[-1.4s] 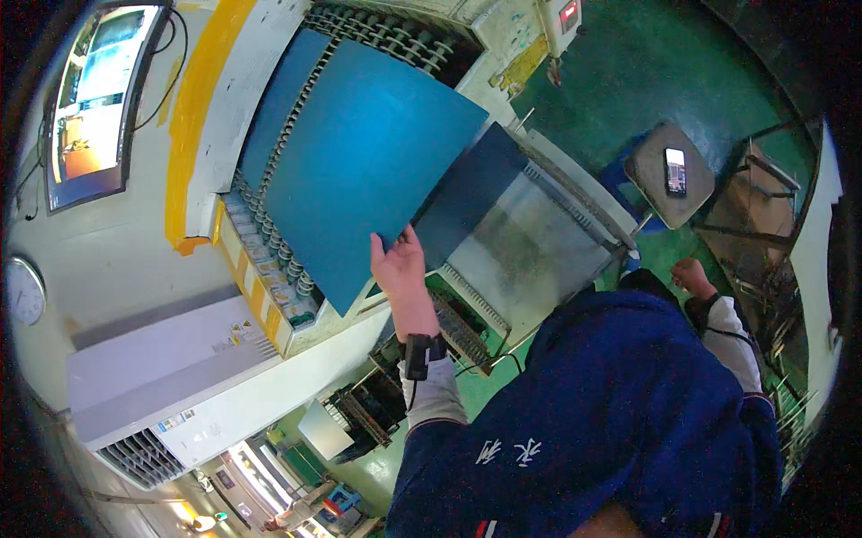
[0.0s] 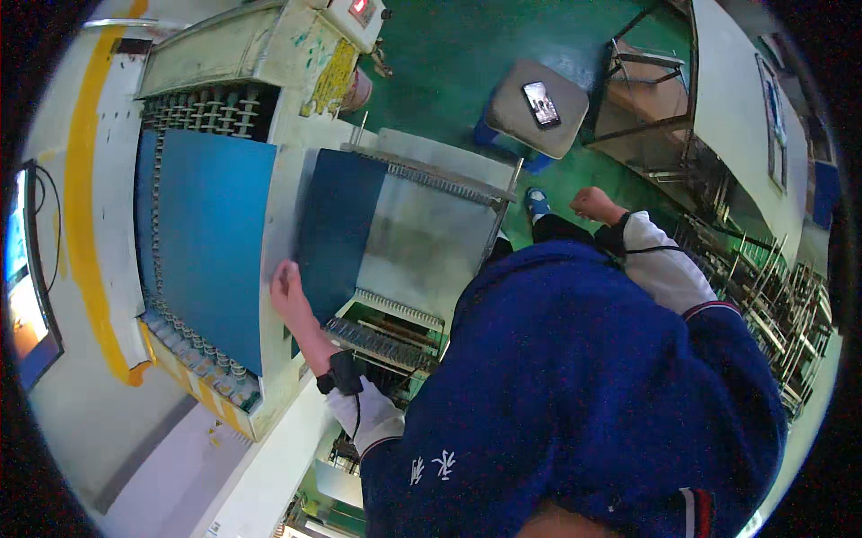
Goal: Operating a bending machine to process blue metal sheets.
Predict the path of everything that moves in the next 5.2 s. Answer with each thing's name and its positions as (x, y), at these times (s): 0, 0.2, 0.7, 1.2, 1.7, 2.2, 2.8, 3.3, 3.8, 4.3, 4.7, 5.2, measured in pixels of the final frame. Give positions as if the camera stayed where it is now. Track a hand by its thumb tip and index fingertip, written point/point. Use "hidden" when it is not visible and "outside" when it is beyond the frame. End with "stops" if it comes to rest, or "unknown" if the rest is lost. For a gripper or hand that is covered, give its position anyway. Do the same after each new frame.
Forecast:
blue metal sheet: (337, 235) (337, 235) (336, 231) (337, 231) (338, 230) (327, 236) (296, 256) (222, 298) (317, 319) (322, 309) (317, 275) (323, 259)
left hand: (292, 267)/(286, 262) (310, 266)/(297, 262) (310, 260)/(302, 257) (312, 258)/(304, 255) (312, 256)/(304, 255) (294, 267)/(279, 264) (251, 302)/(241, 300) (215, 422)/(213, 411) (355, 410)/(354, 387) (368, 388)/(362, 367) (360, 360)/(362, 338) (367, 328)/(380, 307)
right hand: (572, 205)/(577, 209) (572, 208)/(578, 211) (578, 211)/(584, 217) (573, 213)/(579, 216) (575, 214)/(580, 218) (580, 208)/(585, 214) (581, 196)/(585, 199) (580, 192)/(585, 197) (571, 173)/(578, 176) (579, 179)/(584, 182) (588, 189)/(594, 187) (586, 192)/(592, 195)

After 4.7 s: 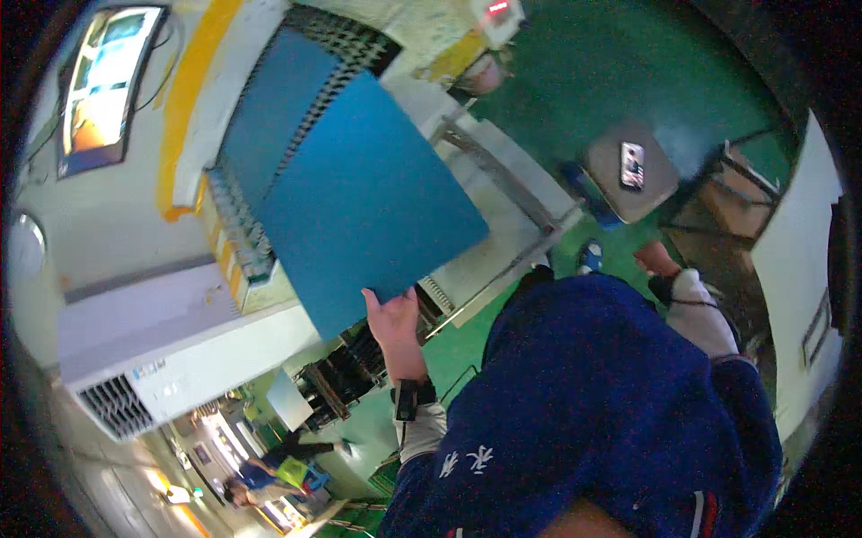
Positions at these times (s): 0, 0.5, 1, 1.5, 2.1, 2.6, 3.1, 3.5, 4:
blue metal sheet: (366, 204) (369, 192) (363, 183) (352, 184) (352, 174) (346, 161) (334, 159) (330, 153) (322, 148)
left hand: (364, 291)/(375, 275) (382, 266)/(402, 255) (379, 253)/(396, 242) (377, 248)/(392, 237) (368, 237)/(380, 225) (353, 225)/(369, 216) (346, 221)/(361, 212) (343, 215)/(356, 205) (336, 209)/(352, 199)
right hand: (636, 260)/(643, 262) (631, 261)/(635, 266) (636, 271)/(639, 270) (636, 262)/(638, 268) (614, 226)/(606, 230) (572, 480)/(488, 513) (579, 433)/(508, 467) (555, 435)/(481, 459) (502, 391)/(444, 426)

